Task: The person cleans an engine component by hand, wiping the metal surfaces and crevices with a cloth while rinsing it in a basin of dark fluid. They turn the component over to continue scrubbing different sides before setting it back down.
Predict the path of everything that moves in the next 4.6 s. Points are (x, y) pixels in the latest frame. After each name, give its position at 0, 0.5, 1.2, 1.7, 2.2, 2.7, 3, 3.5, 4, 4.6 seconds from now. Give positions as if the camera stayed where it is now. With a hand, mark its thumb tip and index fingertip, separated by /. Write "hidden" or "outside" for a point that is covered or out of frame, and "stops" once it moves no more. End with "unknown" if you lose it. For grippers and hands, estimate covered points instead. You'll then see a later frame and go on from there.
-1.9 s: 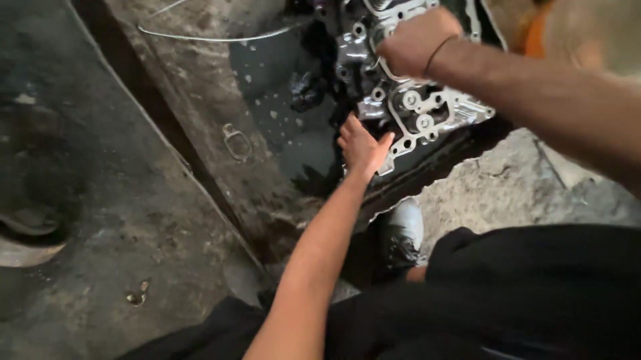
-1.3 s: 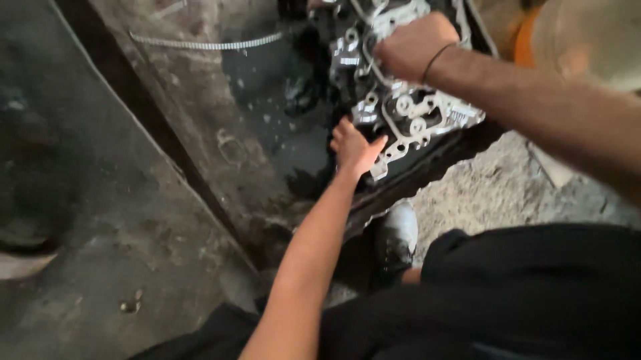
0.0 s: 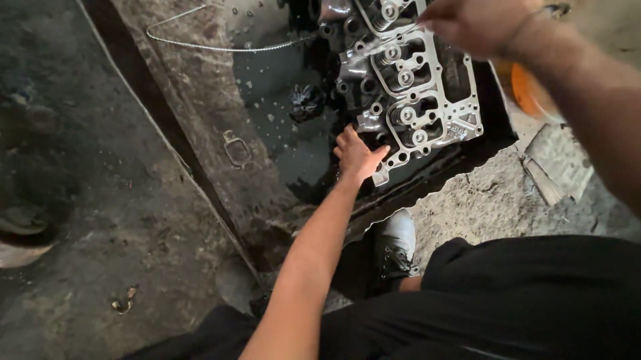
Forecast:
dark wet cloth: (306, 102) (306, 102) (335, 128) (323, 130) (396, 63) (382, 63) (375, 63) (365, 62) (323, 111) (302, 119)
thin wire bottle brush: (399, 31) (429, 51) (425, 54) (427, 47) (445, 59) (455, 72) hidden hidden hidden hidden
left hand: (388, 149)/(347, 124) (358, 129)/(331, 119) (342, 137)/(327, 119) (329, 137)/(326, 124) (396, 33)/(395, 37) (403, 34)/(392, 41) (394, 40)/(381, 44) (356, 35)/(340, 36) (337, 124)/(324, 109) (318, 137)/(313, 109)
right hand: (424, 27)/(421, 23) (465, 60)/(470, 74) (458, 73)/(459, 84) (464, 58)/(463, 68) (467, 66)/(467, 80) (467, 73)/(463, 90) (463, 79)/(459, 94) (457, 83)/(457, 102) (456, 73)/(453, 88) (459, 71)/(456, 87)

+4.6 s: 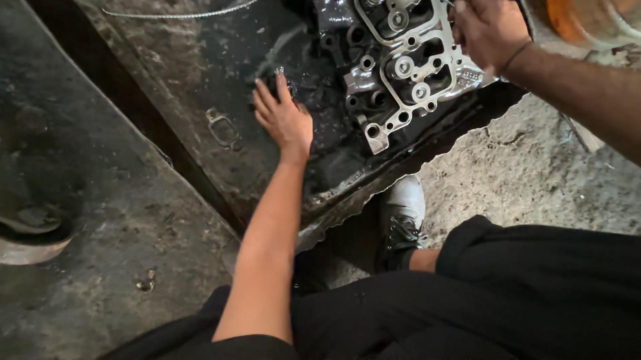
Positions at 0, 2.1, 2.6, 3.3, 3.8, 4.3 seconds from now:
dark wet cloth: (280, 88) hidden (371, 13) (293, 106) hidden hidden

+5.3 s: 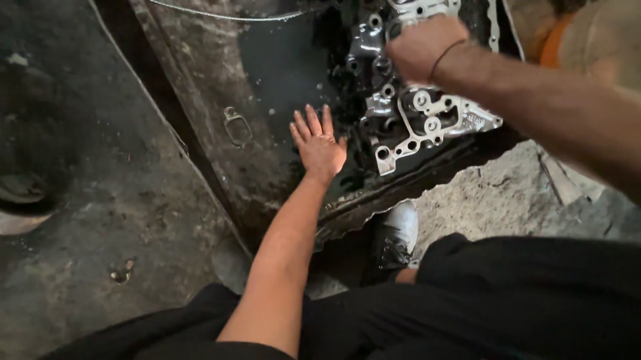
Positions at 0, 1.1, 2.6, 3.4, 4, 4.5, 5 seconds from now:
right hand: (414, 60)/(409, 60) (410, 61)/(415, 66) (413, 43)/(410, 45) (410, 56)/(414, 61) (415, 53)/(403, 53) (409, 61)/(407, 62) (407, 56)/(404, 58)

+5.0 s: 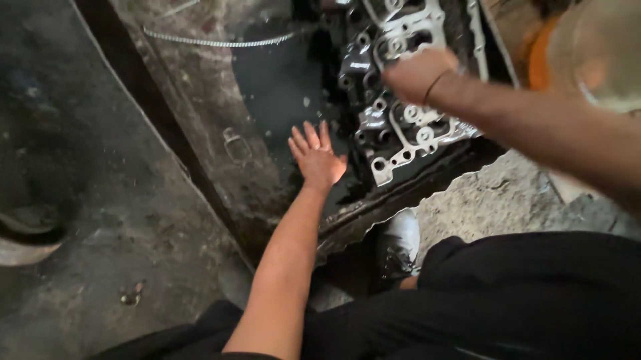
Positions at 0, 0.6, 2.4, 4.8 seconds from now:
right hand: (398, 75)/(396, 76) (403, 75)/(400, 76) outside/(430, 0) (374, 16)/(345, 9)

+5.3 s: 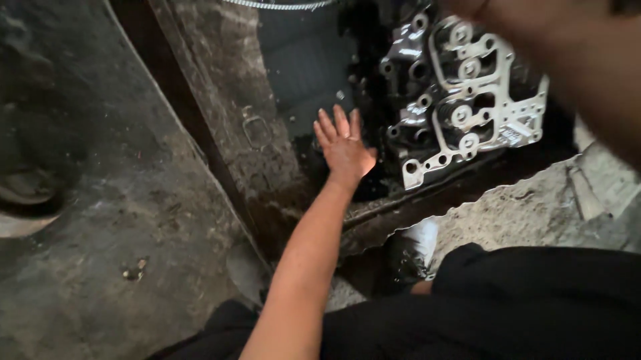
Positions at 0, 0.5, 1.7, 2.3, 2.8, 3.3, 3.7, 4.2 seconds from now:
dark wet cloth: hidden hidden hidden (320, 125) (305, 84) (328, 113) (370, 83) (376, 102)
thin wire bottle brush: hidden hidden hidden (399, 105) (383, 183) stops
left hand: (376, 150)/(354, 108) (376, 147)/(355, 105) (373, 149)/(352, 106) (301, 112)/(292, 100) (324, 92)/(302, 71) (329, 119)/(328, 88) (349, 78)/(359, 82) (312, 61)/(331, 69)

